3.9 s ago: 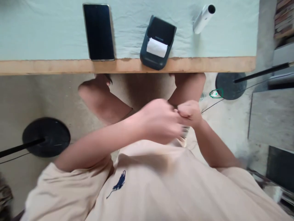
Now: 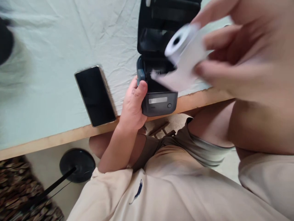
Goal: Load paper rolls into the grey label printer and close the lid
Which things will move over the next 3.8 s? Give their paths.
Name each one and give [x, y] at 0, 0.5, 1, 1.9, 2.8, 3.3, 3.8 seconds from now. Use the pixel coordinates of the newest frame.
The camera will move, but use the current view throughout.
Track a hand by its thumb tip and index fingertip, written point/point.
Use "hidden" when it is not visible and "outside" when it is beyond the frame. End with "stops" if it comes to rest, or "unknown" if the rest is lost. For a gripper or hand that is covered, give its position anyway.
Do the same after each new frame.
grey label printer: [158, 83] [145, 84] [150, 81] [149, 84] [148, 90] [141, 91] [152, 90]
white paper roll with narrow core: [185, 50] [182, 63] [181, 68] stops
white paper roll with wide black core: [221, 36] [221, 36] [217, 40] [209, 69] [165, 80] [150, 82] [159, 98]
left hand: [143, 76]/[153, 74] [126, 74]/[152, 72] [128, 74]/[151, 71] [131, 73]/[152, 73] [149, 79]/[153, 76] [151, 90]/[146, 80] [161, 103]/[140, 71]
right hand: [191, 63]/[178, 36] [178, 77]/[177, 52] [212, 53]/[216, 25] [188, 105]/[166, 66] [168, 85]/[155, 69] [161, 95]/[157, 94] [177, 43]/[161, 26]

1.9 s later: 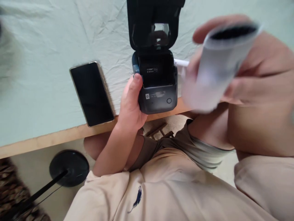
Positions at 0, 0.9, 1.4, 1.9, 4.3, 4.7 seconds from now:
white paper roll with narrow core: [181, 65] [181, 65] [181, 65] [181, 65] [181, 65] [189, 72]
white paper roll with wide black core: hidden [168, 79] [152, 80] [160, 97] hidden hidden
left hand: [132, 69]/[154, 70] [152, 75]/[155, 73] [154, 87]/[148, 77] [163, 102]/[141, 68] [130, 75]/[147, 81] [130, 76]/[146, 80]
right hand: [195, 103]/[173, 60] [171, 83]/[158, 66] [164, 92]/[160, 92] [185, 36]/[167, 18] unknown

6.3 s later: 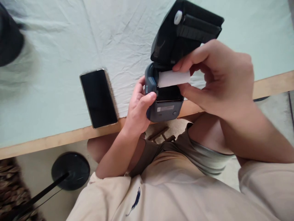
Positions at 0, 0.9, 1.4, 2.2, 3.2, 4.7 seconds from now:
white paper roll with narrow core: [174, 79] [166, 84] [176, 81] [171, 94] [163, 95] [162, 89]
left hand: [156, 88]/[155, 77] [151, 90]/[153, 77] [146, 87]/[152, 79] [155, 91]/[154, 79] [162, 108]/[150, 80] [146, 90]/[151, 79]
right hand: [180, 85]/[178, 78] [178, 91]/[177, 86] [191, 82]/[181, 57] [174, 96]/[177, 93] [195, 66]/[190, 29] [181, 72]/[186, 75]

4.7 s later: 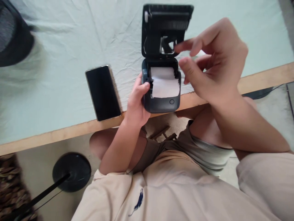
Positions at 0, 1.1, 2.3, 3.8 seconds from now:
white paper roll with narrow core: [163, 77] [193, 61] [185, 67] [185, 67]
left hand: [148, 80]/[152, 70] [142, 78]/[149, 72] [149, 80]/[151, 70] [166, 95]/[151, 74]
right hand: [180, 59]/[185, 62] [180, 73]/[181, 52] unknown

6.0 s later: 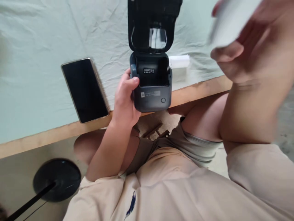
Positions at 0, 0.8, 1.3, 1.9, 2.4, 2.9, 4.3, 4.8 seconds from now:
grey label printer: [151, 79] [151, 78] [152, 78] [155, 80] [151, 76] [158, 77] [158, 81] [159, 81]
white paper roll with narrow core: [179, 61] [179, 57] [175, 49] [161, 71] [153, 78] [161, 81] [158, 98] [165, 80]
white paper roll with wide black core: [233, 21] [205, 41] [193, 49] stops
left hand: [139, 76]/[142, 67] [137, 75]/[142, 67] [140, 75]/[141, 67] [148, 79]/[144, 66] [143, 72]/[142, 66] [159, 93]/[140, 63] [135, 71]/[143, 66] [155, 76]/[147, 62]
right hand: [183, 57]/[184, 36] [176, 68]/[170, 52] [174, 64]/[170, 45] [156, 78]/[161, 71] [153, 95]/[150, 88] unknown

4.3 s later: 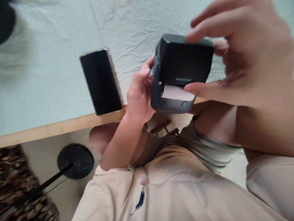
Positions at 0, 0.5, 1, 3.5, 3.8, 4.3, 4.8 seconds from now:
grey label printer: [180, 74] [178, 74] [168, 68] [175, 68] stops
white paper roll with narrow core: [177, 93] [184, 73] hidden [213, 50] stops
white paper roll with wide black core: [231, 32] [231, 32] [231, 32] [179, 87] [179, 94] [175, 91] [176, 66]
left hand: [153, 62]/[163, 55] [177, 67]/[166, 51] [149, 56]/[160, 46] [182, 78]/[160, 48] [149, 66]/[162, 48] [147, 70]/[152, 56] [158, 65]/[165, 54]
right hand: [184, 93]/[175, 49] [180, 80]/[178, 64] unknown

